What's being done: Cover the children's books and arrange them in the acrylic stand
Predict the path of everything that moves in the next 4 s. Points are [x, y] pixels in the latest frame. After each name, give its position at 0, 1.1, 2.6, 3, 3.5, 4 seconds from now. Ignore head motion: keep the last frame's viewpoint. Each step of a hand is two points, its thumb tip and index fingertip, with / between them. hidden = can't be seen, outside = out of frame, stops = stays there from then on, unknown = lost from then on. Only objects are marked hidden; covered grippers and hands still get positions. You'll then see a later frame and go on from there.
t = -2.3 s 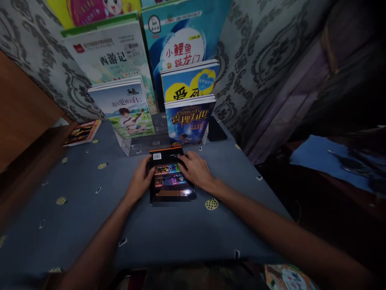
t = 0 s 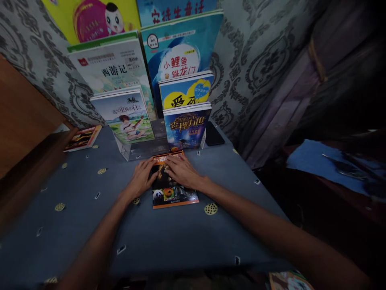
orange and black animal book: [172, 180] [174, 180] [151, 189] [151, 189] [150, 193] [154, 199]
left hand: [156, 172]/[158, 162] [181, 196]/[194, 196] [174, 187]/[168, 185] [174, 186]/[168, 186] [157, 176]/[153, 167] [149, 169]/[148, 165]
right hand: [167, 169]/[162, 164] [182, 160]/[177, 155] [181, 162]/[176, 165] [183, 160]/[177, 163] [175, 175]/[172, 177] [172, 179]/[171, 177]

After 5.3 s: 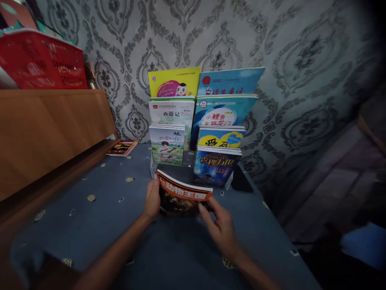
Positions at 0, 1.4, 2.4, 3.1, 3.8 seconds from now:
orange and black animal book: [182, 197] [168, 194] [165, 161] stops
left hand: [156, 172]/[165, 179] [154, 182]/[161, 180] [155, 163]/[155, 158] [155, 158]/[154, 158] [153, 159]/[153, 159]
right hand: [199, 203]/[197, 209] [180, 198]/[176, 183] [180, 170]/[176, 167] [181, 163]/[180, 160] [177, 170]/[183, 160]

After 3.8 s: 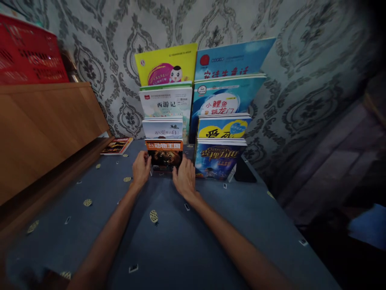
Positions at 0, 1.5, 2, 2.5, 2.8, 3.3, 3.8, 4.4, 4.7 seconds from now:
left hand: [150, 157]/[150, 157] [150, 157]/[149, 147] [149, 155]/[147, 146] [150, 153]/[147, 144] [145, 156]/[142, 146] [139, 166]/[138, 159] [132, 168]/[131, 163] [125, 157]/[121, 153] [124, 153]/[122, 150]
right hand: [176, 166]/[182, 155] [177, 169]/[181, 154] [178, 169]/[181, 154] [177, 169]/[181, 154] [178, 173]/[184, 157] [175, 188]/[177, 169] [166, 200]/[159, 199] stops

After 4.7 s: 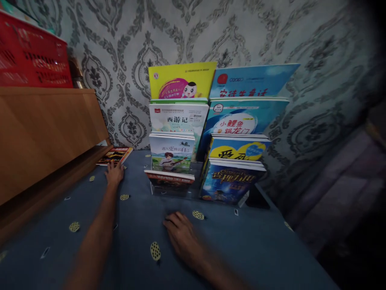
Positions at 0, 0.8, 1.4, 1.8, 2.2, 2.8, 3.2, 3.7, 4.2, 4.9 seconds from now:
red and black landmarks book: [115, 156] [115, 156] [115, 157] [114, 165] [122, 177] [119, 177] stops
left hand: [122, 165]/[120, 161] [117, 168]/[117, 163] [113, 167]/[116, 167] [111, 180]/[113, 176] [129, 185]/[126, 182] [120, 180]/[113, 177] [118, 181]/[112, 177] [143, 185]/[148, 175] [228, 200]/[214, 169] [219, 183]/[206, 157]
right hand: [169, 229]/[161, 227] [169, 231]/[161, 226] [170, 229]/[164, 228] [169, 229]/[163, 228] [168, 228]/[161, 227] [168, 229]/[160, 225] [168, 229]/[160, 225] [190, 234]/[181, 233] [192, 239]/[184, 232] [192, 236]/[181, 231]

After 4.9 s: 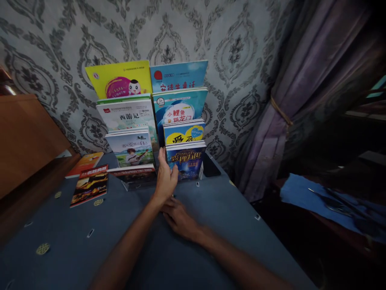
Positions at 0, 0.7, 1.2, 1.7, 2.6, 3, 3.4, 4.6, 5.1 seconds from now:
red and black landmarks book: [90, 186] [90, 186] [90, 186] [92, 185] [111, 211] [122, 226] [125, 241] [170, 243] [170, 243]
left hand: [175, 165]/[162, 146] [174, 169]/[162, 149] [98, 189]/[101, 183] [90, 187]/[80, 190] unknown
right hand: [164, 213]/[154, 213] [165, 213]/[155, 213] [163, 212]/[155, 214] [163, 211]/[155, 214] [161, 212]/[155, 211] [152, 232]/[146, 222] [150, 237]/[147, 238] [154, 228]/[150, 210] [166, 221]/[162, 206]

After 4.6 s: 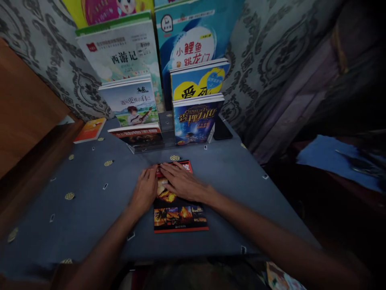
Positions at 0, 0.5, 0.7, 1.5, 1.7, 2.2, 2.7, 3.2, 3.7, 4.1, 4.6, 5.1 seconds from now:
red and black landmarks book: [177, 196] [177, 195] [178, 196] [177, 184] [177, 179] stops
left hand: [155, 177]/[160, 166] [155, 177]/[160, 168] [155, 177]/[160, 169] [170, 183]/[170, 169] [170, 175]/[170, 165] [184, 159]/[191, 152] [184, 164]/[192, 161] [185, 172]/[195, 170] [186, 182]/[199, 184] [189, 197]/[204, 202] [174, 179]/[186, 180] [149, 162]/[159, 154]
right hand: [162, 184]/[157, 170] [173, 179]/[169, 167] [184, 173]/[176, 165] [183, 164]/[174, 160] [184, 157]/[175, 152] [190, 147]/[184, 138] [190, 146]/[182, 143] [189, 148]/[181, 146] [188, 150]/[181, 147] [188, 151]/[180, 148] [185, 157]/[178, 152] [160, 173]/[153, 170]

